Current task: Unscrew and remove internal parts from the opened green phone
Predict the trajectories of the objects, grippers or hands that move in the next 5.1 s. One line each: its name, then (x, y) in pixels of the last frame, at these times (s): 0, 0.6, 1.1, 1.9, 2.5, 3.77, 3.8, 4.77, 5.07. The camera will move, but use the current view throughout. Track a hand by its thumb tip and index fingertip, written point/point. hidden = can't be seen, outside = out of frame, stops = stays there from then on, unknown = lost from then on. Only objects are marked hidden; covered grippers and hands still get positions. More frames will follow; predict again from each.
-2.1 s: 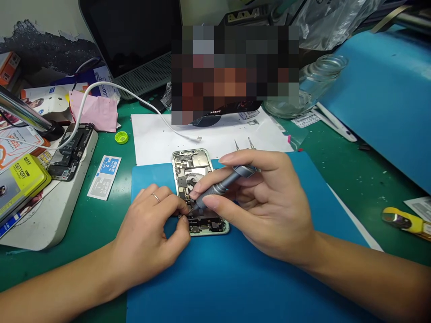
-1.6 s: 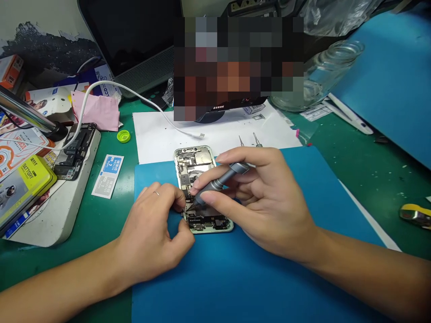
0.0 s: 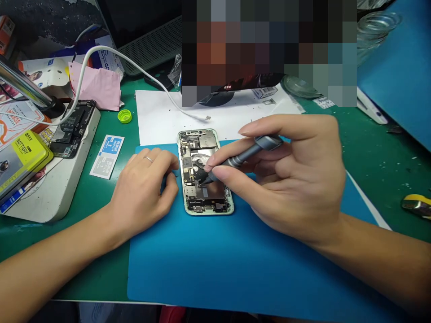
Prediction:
silver precision screwdriver: (241, 158) (240, 160) (410, 150) (302, 146) (313, 145) stops
dark gray precision screwdriver: hidden hidden (277, 143) (277, 143) (277, 143) (218, 229) (214, 215) hidden (278, 145)
left hand: (169, 172)/(175, 175) (175, 178)/(181, 183) (174, 183)/(172, 192) (189, 185)/(176, 197) (188, 184)/(175, 194) (199, 207)/(191, 202) (198, 203)/(185, 203) (188, 193)/(186, 205) (191, 187)/(185, 198)
right hand: (214, 169)/(242, 145) (211, 173)/(231, 139) (342, 148)/(319, 127) (327, 164)/(290, 164) (291, 175)/(290, 167) (239, 239)/(247, 245) (234, 219)/(237, 225) unknown

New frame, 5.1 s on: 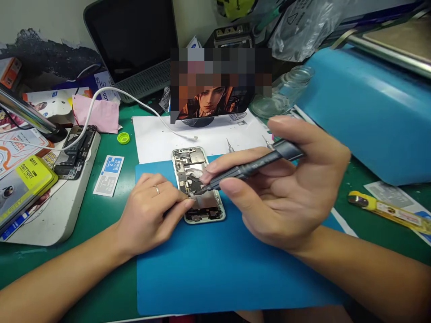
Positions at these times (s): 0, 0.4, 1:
dark gray precision screwdriver: (246, 170) (234, 186) (226, 200)
left hand: (190, 201)/(185, 210) (180, 199)/(182, 191) (185, 204)/(186, 198)
right hand: (222, 181)/(275, 125) (214, 188)/(230, 139) (207, 209)/(187, 197)

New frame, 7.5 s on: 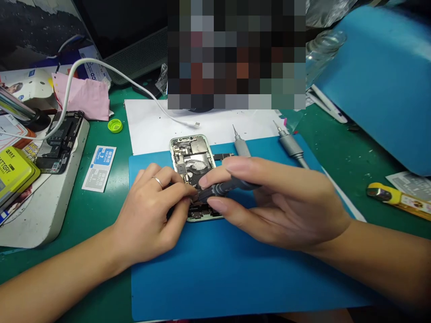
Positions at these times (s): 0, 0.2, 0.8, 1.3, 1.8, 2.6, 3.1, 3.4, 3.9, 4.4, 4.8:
dark gray precision screwdriver: (222, 188) (217, 188) (215, 190) (216, 193) (215, 190) (219, 185) (209, 197) (211, 198) (214, 188) (216, 186) (210, 195)
left hand: (185, 196)/(196, 200) (184, 195)/(191, 206) (186, 197)/(188, 215) (185, 197)/(189, 212) (186, 198)/(191, 211) (180, 197)/(197, 200) (181, 197)/(188, 210) (179, 196)/(188, 208) (180, 195)/(190, 208) (181, 197)/(193, 205) (181, 197)/(189, 209)
right hand: (212, 197)/(227, 162) (209, 199)/(213, 164) (209, 200)/(201, 172) (205, 196)/(193, 192) (205, 200)/(194, 193) (207, 193)/(217, 154) (204, 202)/(190, 190) (206, 206)/(194, 205) (205, 200)/(211, 157) (206, 197)/(210, 154) (206, 204)/(194, 181)

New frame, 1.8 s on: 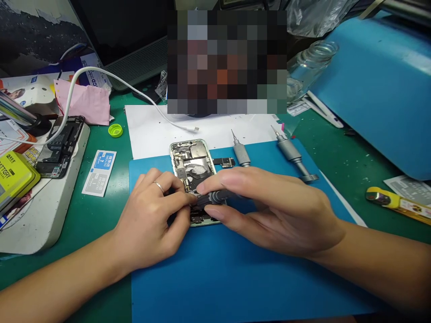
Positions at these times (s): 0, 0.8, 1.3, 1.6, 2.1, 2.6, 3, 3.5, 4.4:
dark gray precision screwdriver: (216, 196) (220, 191) (210, 202) (212, 204) (215, 194) (217, 192) (211, 201) (210, 207) (210, 207)
left hand: (186, 203)/(191, 215) (181, 201)/(198, 204) (182, 201)/(189, 215) (180, 201)/(188, 213) (181, 199)/(191, 212) (181, 201)/(194, 209) (181, 201)/(190, 213) (181, 201)/(192, 210) (182, 203)/(190, 214)
right hand: (206, 205)/(195, 198) (208, 198)/(218, 161) (205, 207)/(191, 195) (207, 211)/(195, 210) (206, 205)/(212, 164) (207, 202)/(211, 160) (207, 209)/(195, 187) (207, 207)/(194, 210) (219, 210)/(195, 210)

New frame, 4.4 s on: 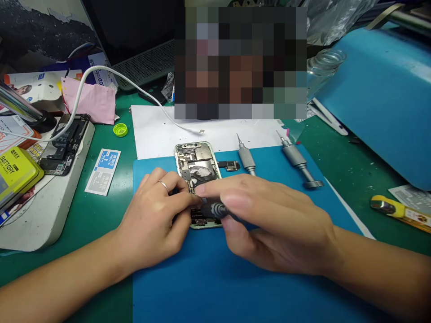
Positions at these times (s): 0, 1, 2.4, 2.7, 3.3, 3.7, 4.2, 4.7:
dark gray precision screwdriver: (217, 209) (230, 202) hidden (257, 172) (263, 176) (252, 189) (246, 174) (247, 179)
left hand: (186, 204)/(194, 215) (185, 204)/(199, 210) (179, 186)/(178, 195) (175, 203)/(170, 207) (178, 226)/(181, 231) (186, 224)/(196, 207) (194, 238)/(204, 214) (193, 235)/(195, 219)
right hand: (225, 212)/(202, 212) (219, 205)/(236, 159) unknown

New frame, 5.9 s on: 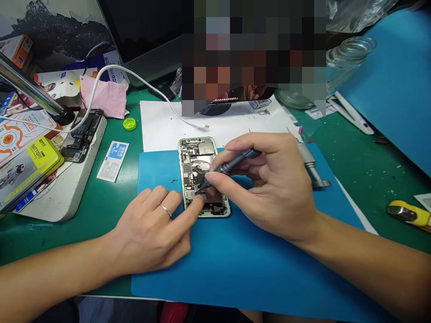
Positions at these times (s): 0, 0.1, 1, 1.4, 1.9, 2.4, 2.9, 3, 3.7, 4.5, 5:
dark gray precision screwdriver: (229, 167) (230, 165) (228, 165) (233, 161) (233, 163) (235, 162) (284, 142) (312, 141) (237, 158) (232, 162) (225, 176)
small metal SIM card reader: (190, 195) (190, 195) hidden hidden (164, 168) stops
left hand: (186, 221)/(200, 200) (187, 222)/(204, 198) (193, 225)/(194, 198) (190, 211)/(187, 185) (182, 184)/(170, 170) (178, 187)/(172, 173) (195, 223)/(181, 222) (196, 223)/(180, 218) (192, 214)/(193, 201) (186, 213)/(199, 204) (188, 212)/(188, 214)
right hand: (208, 174)/(225, 153) (209, 174)/(226, 151) (205, 175)/(226, 148) (208, 172)/(234, 143) (209, 173)/(233, 147) (210, 170)/(234, 146) (250, 148)/(289, 101) (272, 140)/(312, 92) (224, 162)/(216, 165) (220, 166)/(213, 172) (218, 181)/(209, 188)

